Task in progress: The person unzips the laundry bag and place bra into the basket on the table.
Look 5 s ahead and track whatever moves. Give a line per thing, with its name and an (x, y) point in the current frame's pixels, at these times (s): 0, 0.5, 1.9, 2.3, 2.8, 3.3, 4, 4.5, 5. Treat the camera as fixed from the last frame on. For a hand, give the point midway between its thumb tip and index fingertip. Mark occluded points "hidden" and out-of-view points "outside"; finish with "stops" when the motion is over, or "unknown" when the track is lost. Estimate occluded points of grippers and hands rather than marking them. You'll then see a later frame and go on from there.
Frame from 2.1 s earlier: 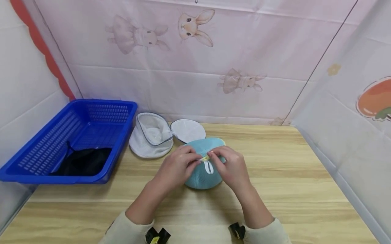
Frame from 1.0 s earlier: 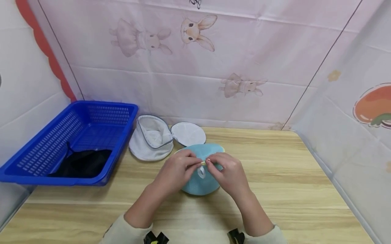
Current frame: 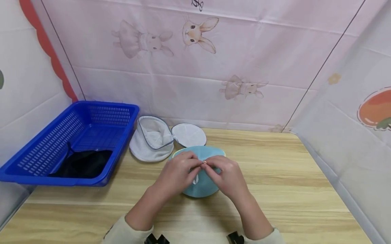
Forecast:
left hand: (201, 166) (197, 165) (200, 166) (195, 162) (201, 166) (199, 165) (193, 159) (202, 166) (196, 163)
right hand: (200, 166) (205, 163) (207, 164) (210, 162) (203, 164) (208, 164) (210, 162) (204, 165) (209, 164)

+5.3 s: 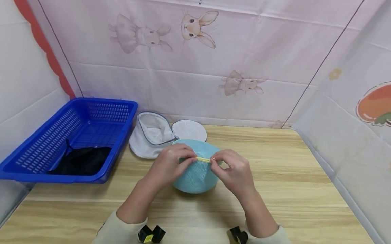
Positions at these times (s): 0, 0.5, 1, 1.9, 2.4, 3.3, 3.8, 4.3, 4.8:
left hand: (194, 159) (202, 165) (196, 162) (201, 164) (195, 162) (199, 165) (194, 162) (192, 162) (199, 167)
right hand: (210, 161) (205, 164) (212, 161) (202, 164) (208, 163) (203, 165) (207, 163) (206, 164) (202, 166)

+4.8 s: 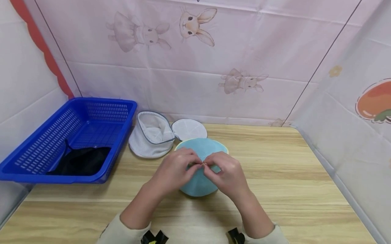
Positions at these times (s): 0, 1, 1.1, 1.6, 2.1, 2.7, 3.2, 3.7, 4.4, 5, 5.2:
left hand: (199, 166) (199, 165) (199, 166) (192, 162) (195, 164) (195, 164) (192, 162) (198, 166) (192, 162) (198, 166) (197, 165)
right hand: (202, 165) (201, 165) (202, 166) (209, 161) (206, 163) (206, 162) (208, 160) (202, 163) (208, 161) (200, 164) (198, 164)

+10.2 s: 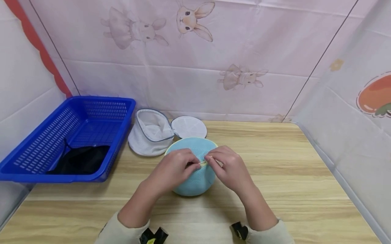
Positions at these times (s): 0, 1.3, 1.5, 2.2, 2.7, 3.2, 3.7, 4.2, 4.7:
bundled black bra: hidden (201, 164) (201, 164) (201, 164) (206, 165) (211, 168) (211, 168) (205, 150) (143, 127)
left hand: (197, 166) (195, 162) (195, 174) (193, 166) (199, 164) (205, 163) (202, 165) (201, 149) (143, 127)
right hand: (203, 159) (226, 138) (232, 138) (210, 170) (214, 172) (214, 164) stops

